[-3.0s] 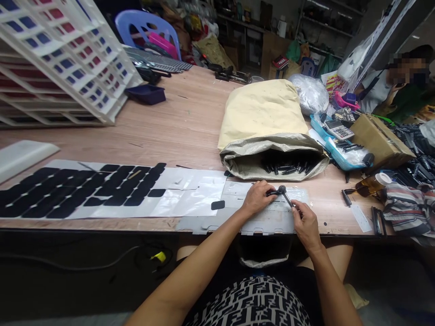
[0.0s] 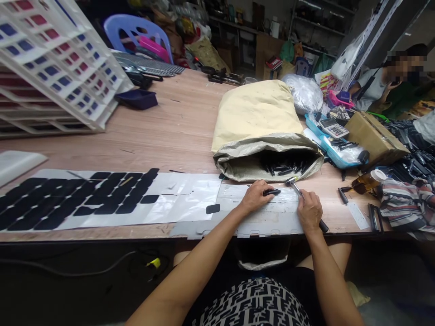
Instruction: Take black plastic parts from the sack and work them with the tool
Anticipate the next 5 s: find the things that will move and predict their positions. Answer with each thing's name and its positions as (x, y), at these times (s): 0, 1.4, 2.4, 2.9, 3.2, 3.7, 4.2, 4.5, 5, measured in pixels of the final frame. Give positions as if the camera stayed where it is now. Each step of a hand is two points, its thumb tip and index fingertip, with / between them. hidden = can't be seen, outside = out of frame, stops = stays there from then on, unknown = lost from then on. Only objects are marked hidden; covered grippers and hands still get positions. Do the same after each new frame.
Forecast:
small hammer with black grip: (305, 202) (303, 202) (302, 202) (302, 203) (303, 203) (301, 202) (294, 204) (290, 204) (304, 201)
right hand: (303, 197)/(300, 191) (300, 197)/(297, 192) (299, 198)/(297, 193) (299, 198)/(297, 193) (299, 198)/(297, 193) (302, 201)/(299, 194) (295, 206)/(290, 199) (293, 205)/(288, 198) (301, 196)/(299, 191)

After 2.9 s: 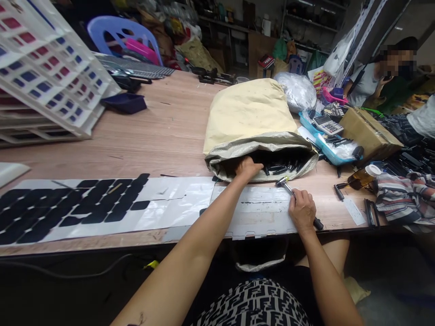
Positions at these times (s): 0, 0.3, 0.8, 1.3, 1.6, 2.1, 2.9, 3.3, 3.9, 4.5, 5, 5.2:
small hammer with black grip: (298, 201) (299, 201) (297, 200) (289, 202) (285, 203) (300, 199) (300, 199) (300, 199) (301, 200) (289, 204) (295, 197) (302, 199)
black plastic part: hidden hidden hidden hidden hidden hidden hidden (264, 168) (268, 190) stops
right hand: (295, 196)/(293, 191) (294, 196)/(293, 191) (297, 199)/(294, 193) (290, 204)/(285, 197) (288, 203)/(283, 197) (297, 194)/(295, 189) (297, 194)/(295, 189) (296, 195)/(295, 190) (299, 194)/(296, 189) (291, 205)/(286, 199) (295, 196)/(291, 192) (300, 193)/(297, 189)

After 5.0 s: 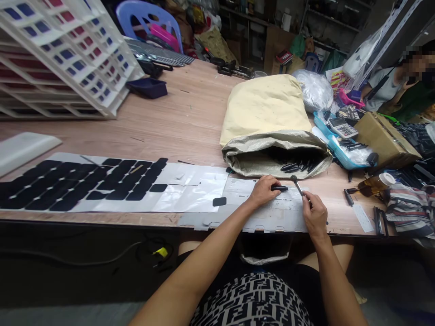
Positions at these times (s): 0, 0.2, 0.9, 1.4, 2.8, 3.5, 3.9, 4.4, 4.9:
small hammer with black grip: (305, 198) (312, 201) (311, 202) (310, 202) (302, 204) (294, 204) (312, 202) stops
black plastic part: (279, 188) (279, 189) (277, 238) hidden hidden hidden hidden hidden hidden
black plastic part: hidden hidden hidden (287, 169) (281, 190) (278, 189) (282, 189) (286, 235) hidden
left hand: (279, 191)/(281, 188) (279, 191)/(281, 188) (277, 245)/(281, 238) (285, 172)/(286, 172) (279, 192)/(281, 188) (278, 192)/(280, 190) (278, 193)/(280, 189) (281, 238)/(285, 232) (291, 173)/(291, 170)
right hand: (306, 198)/(302, 193) (310, 195)/(307, 190) (308, 196)/(306, 192) (307, 197)/(306, 193) (304, 204)/(300, 197) (297, 203)/(292, 197) (310, 195)/(308, 191) stops

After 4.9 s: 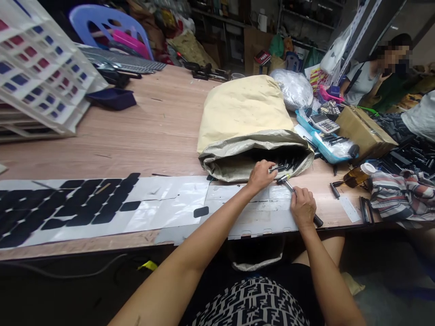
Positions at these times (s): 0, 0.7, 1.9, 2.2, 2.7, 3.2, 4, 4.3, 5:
small hammer with black grip: (298, 198) (300, 199) (287, 200) (300, 197) (299, 197) (299, 197) (299, 198) (299, 198) (293, 198)
black plastic part: (275, 168) (267, 189) (267, 188) (267, 189) (270, 228) hidden hidden hidden hidden
black plastic part: hidden hidden hidden hidden hidden hidden (265, 166) (265, 191) (266, 189)
left hand: (276, 172)/(276, 169) (266, 193)/(268, 189) (268, 192)/(269, 188) (268, 192)/(268, 189) (270, 231)/(272, 226) (266, 254)/(267, 245) (263, 168)/(267, 166) (266, 192)/(267, 189) (266, 192)/(267, 189)
right hand: (296, 194)/(294, 190) (295, 194)/(294, 189) (286, 199)/(283, 194) (297, 190)/(295, 185) (296, 191)/(294, 186) (295, 191)/(294, 186) (295, 193)/(294, 189) (295, 192)/(294, 187) (293, 197)/(290, 192)

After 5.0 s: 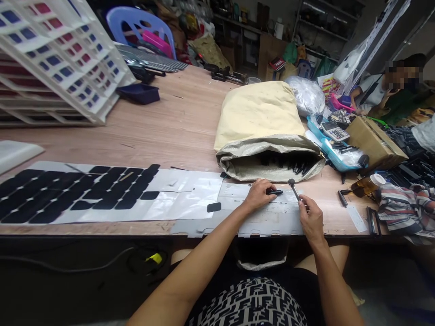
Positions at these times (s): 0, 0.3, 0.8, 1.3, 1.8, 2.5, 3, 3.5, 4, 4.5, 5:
small hammer with black grip: (301, 203) (296, 205) (287, 208) (304, 201) (304, 201) (304, 202) (303, 203) (305, 204) (296, 207) (298, 201) (304, 201)
black plastic part: (275, 192) (274, 192) (274, 191) (275, 192) (273, 244) hidden hidden hidden hidden hidden hidden
black plastic part: hidden hidden hidden hidden hidden hidden (263, 172) (274, 193) (274, 192) (274, 191) (274, 196)
left hand: (275, 195)/(276, 192) (275, 195)/(277, 192) (274, 195)/(276, 190) (275, 195)/(276, 192) (272, 247)/(277, 242) (267, 160)/(264, 161) (265, 176)/(264, 172) (272, 195)/(273, 192) (273, 194)/(275, 191) (272, 194)/(275, 190) (275, 201)/(276, 197)
right hand: (302, 202)/(299, 196) (297, 207)/(293, 201) (290, 208)/(285, 202) (303, 195)/(300, 189) (302, 196)/(300, 191) (301, 197)/(299, 192) (300, 198)/(299, 192) (303, 198)/(300, 191) (297, 207)/(292, 201) (298, 202)/(295, 195) (303, 196)/(301, 189)

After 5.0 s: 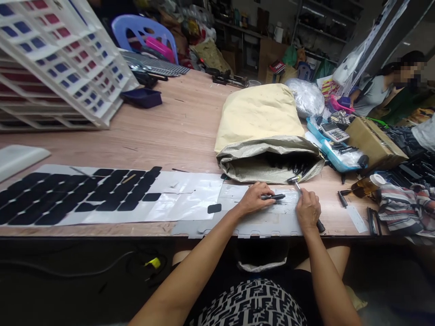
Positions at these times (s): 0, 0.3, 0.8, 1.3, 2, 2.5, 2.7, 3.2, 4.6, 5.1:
small hammer with black grip: (304, 202) (305, 202) (305, 202) (306, 203) (306, 202) (303, 204) (299, 207) (288, 208) (305, 200) (306, 202)
black plastic part: (274, 197) (275, 245) hidden hidden hidden hidden hidden hidden hidden hidden
left hand: (275, 202)/(276, 198) (274, 247)/(278, 242) (275, 202)/(275, 202) (277, 164)/(270, 161) (274, 197)/(275, 194) (274, 196)/(276, 193) (273, 196)/(276, 193) (273, 196)/(276, 193) (271, 196)/(273, 194) (264, 163)/(266, 156)
right hand: (304, 196)/(302, 190) (304, 196)/(302, 190) (303, 197)/(301, 190) (302, 198)/(302, 191) (303, 197)/(301, 191) (303, 204)/(300, 197) (298, 207)/(295, 200) (291, 210)/(286, 203) (303, 198)/(302, 188) (302, 198)/(301, 189)

